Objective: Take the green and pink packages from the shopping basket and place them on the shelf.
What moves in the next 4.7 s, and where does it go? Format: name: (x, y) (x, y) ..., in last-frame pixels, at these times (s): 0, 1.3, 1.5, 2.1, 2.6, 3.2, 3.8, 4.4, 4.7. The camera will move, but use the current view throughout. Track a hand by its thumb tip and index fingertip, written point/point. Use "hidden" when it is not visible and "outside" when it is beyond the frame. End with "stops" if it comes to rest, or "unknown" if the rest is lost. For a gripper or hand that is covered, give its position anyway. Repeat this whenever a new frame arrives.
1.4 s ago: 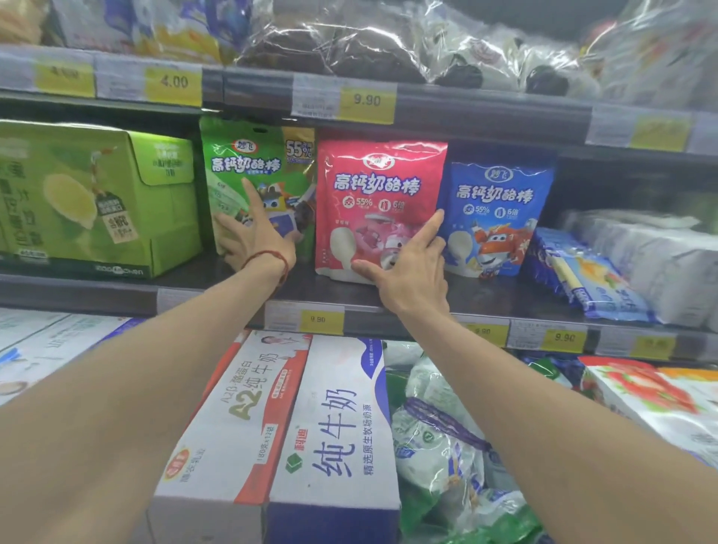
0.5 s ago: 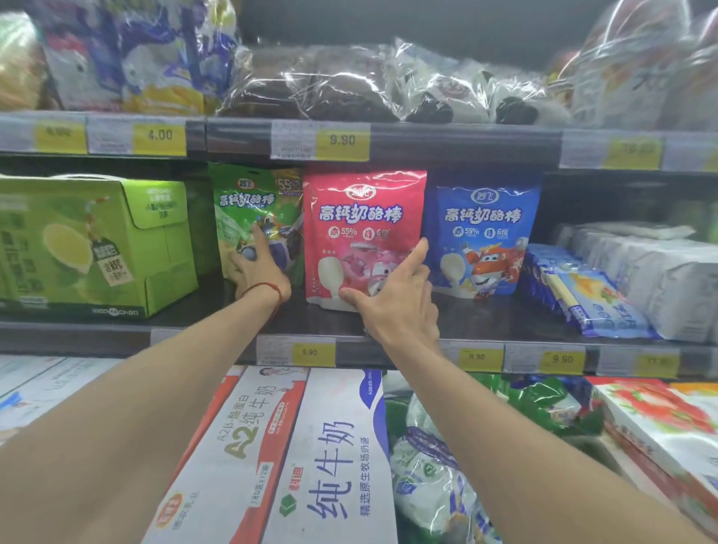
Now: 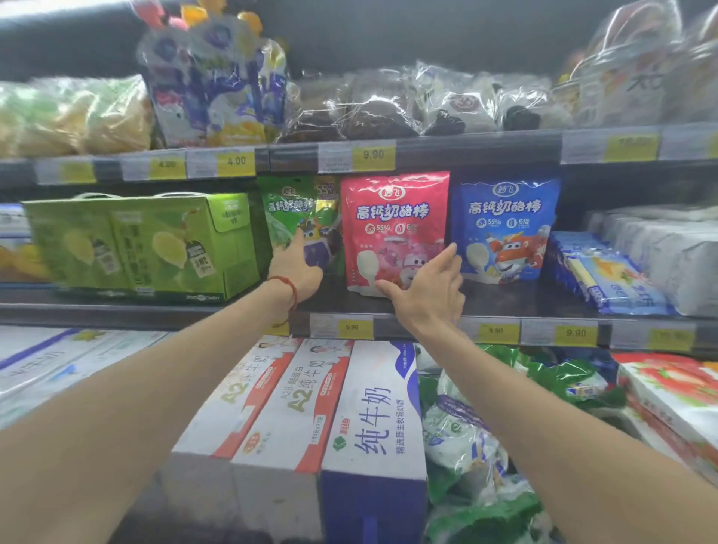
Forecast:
green cheese stick pouch: (301, 222) hidden hidden hidden hidden hidden (318, 224) stops
green cheese stick pouch: hidden hidden hidden hidden hidden outside (19, 481) (249, 264) (277, 240)
pink cheese stick pouch: hidden outside outside outside outside outside (232, 369) (397, 252) (393, 232)
left hand: (314, 264)/(295, 226) outside unknown
right hand: (375, 279)/(457, 245) outside outside outside outside outside (230, 445)/(242, 408) (404, 301)/(414, 277) (413, 271)/(420, 247)

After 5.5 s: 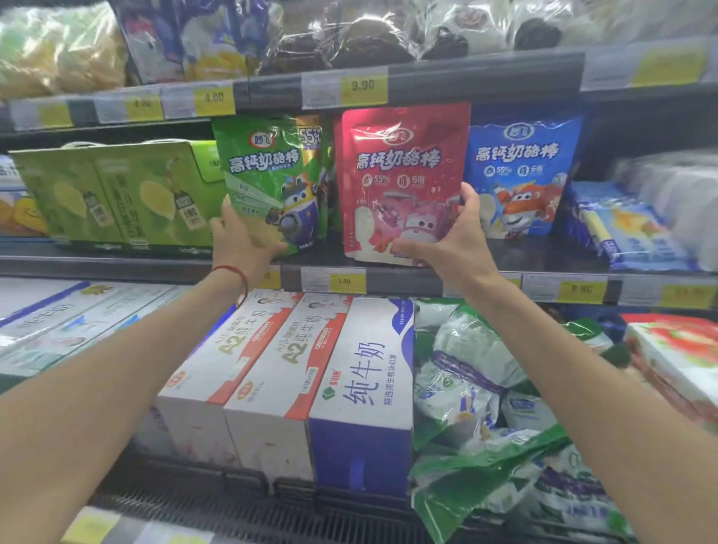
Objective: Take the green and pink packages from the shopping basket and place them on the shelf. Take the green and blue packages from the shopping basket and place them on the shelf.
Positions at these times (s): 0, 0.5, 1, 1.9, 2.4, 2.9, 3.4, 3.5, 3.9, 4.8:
green cheese stick pouch: (268, 185) (276, 180) (284, 179) (293, 181) stops
pink cheese stick pouch: (404, 184) (403, 183) (401, 184) (390, 169) stops
left hand: (287, 243)/(227, 198) (282, 232)/(219, 190) (295, 225)/(256, 191) (242, 273)/(247, 242) (25, 461)/(48, 421) outside outside outside outside outside
right hand: (391, 247)/(452, 185) (390, 250)/(461, 181) (392, 247)/(462, 181) (352, 287)/(402, 246) (115, 471)/(158, 403) outside outside outside outside outside

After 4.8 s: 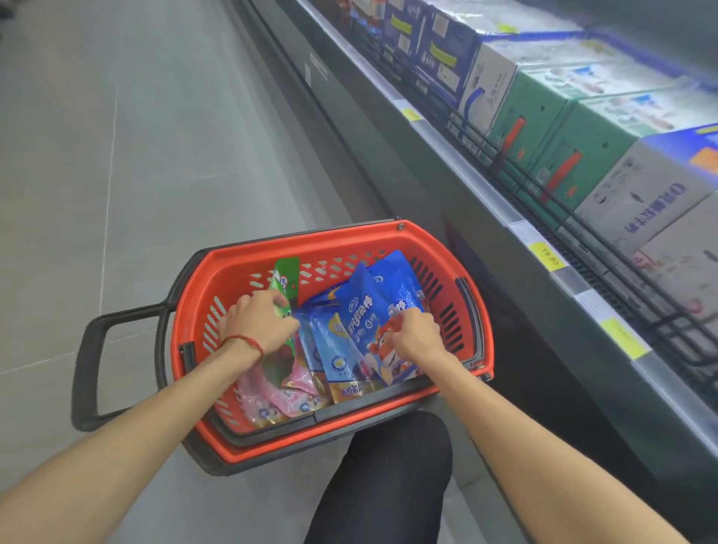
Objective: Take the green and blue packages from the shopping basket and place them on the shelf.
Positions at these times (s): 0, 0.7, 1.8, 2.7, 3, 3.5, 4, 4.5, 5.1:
green cheese stick pouch: (282, 314) (502, 147) outside outside outside outside stops
blue cheese stick pouch: (372, 323) (568, 233) hidden outside hidden hidden hidden hidden hidden
left hand: (292, 324)/(289, 302) (475, 209)/(495, 152) outside outside outside unknown
right hand: (390, 335)/(394, 331) (583, 258)/(562, 261) unknown

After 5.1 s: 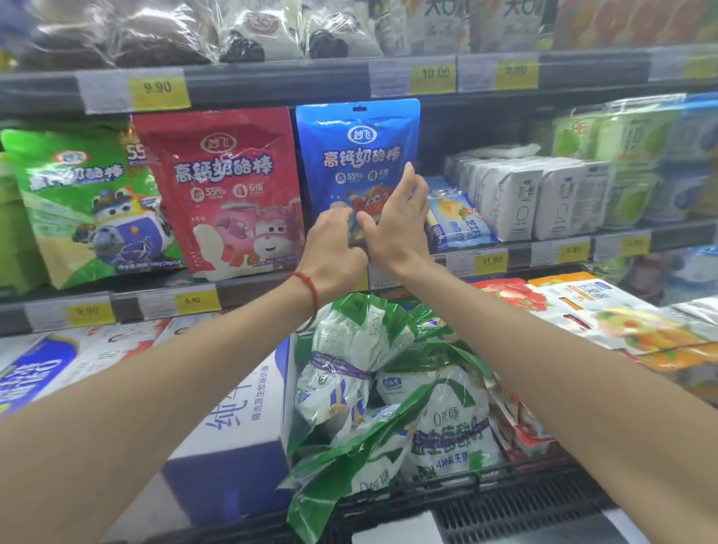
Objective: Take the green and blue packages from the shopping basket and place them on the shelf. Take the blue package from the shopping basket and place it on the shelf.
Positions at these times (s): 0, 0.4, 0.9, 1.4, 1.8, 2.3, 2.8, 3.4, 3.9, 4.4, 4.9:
blue cheese stick pouch: (359, 170) (352, 193) stops
blue cheese stick pouch: hidden hidden outside outside outside outside outside outside outside (62, 396) (291, 276)
blue cheese stick pouch: hidden hidden hidden hidden outside outside outside outside outside outside (188, 260)
left hand: (348, 250)/(356, 235) (228, 269)/(256, 226) outside outside unknown
right hand: (363, 211)/(410, 166) (285, 278)/(281, 235) outside outside outside outside outside outside outside (162, 369)/(140, 370) (351, 276)/(351, 291)

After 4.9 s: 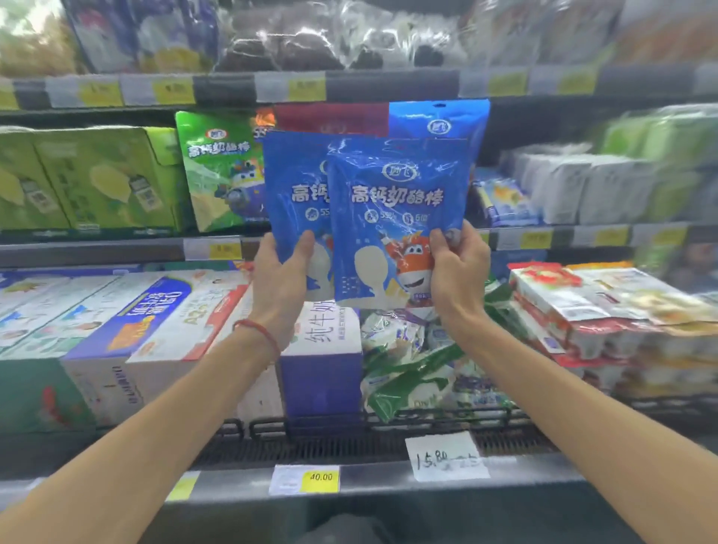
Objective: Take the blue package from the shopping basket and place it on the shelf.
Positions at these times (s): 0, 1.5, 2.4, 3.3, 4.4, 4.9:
blue cheese stick pouch: (398, 222) (448, 164) (435, 160) (438, 180) (424, 194) (433, 194)
blue cheese stick pouch: (309, 213) (389, 148) hidden hidden hidden hidden
left hand: (308, 231)/(303, 224) (400, 160)/(397, 171) (428, 206)/(396, 175) (420, 220)/(394, 186) (436, 208)/(392, 182) (434, 211)/(388, 185)
right hand: (437, 229)/(433, 241) (492, 165)/(489, 169) (432, 213)/(482, 165) (443, 222)/(474, 182) (433, 216)/(464, 194) (482, 175)/(480, 183)

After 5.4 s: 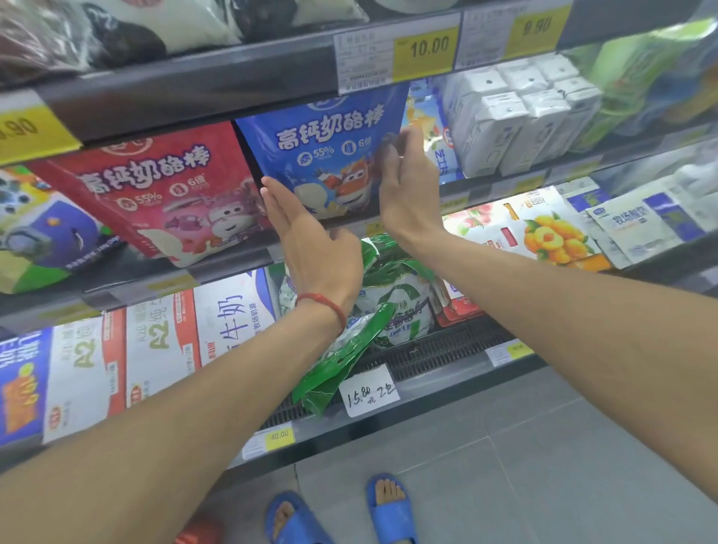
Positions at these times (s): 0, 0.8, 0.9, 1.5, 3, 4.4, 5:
green cheese stick pouch: (47, 230) (47, 230) (47, 230) (47, 230) outside (3, 223) (13, 224)
blue cheese stick pouch: (328, 149) (354, 149) stops
left hand: (326, 236)/(260, 181) (174, 249)/(121, 217) (166, 241)/(131, 216) (164, 254)/(125, 234) outside outside (1, 299)/outside
right hand: (392, 144)/(387, 153) (235, 236)/(248, 188) (229, 230)/(245, 188) (264, 199)/(245, 210) outside/(32, 190) (79, 283)/(91, 191) (54, 298)/(101, 207)

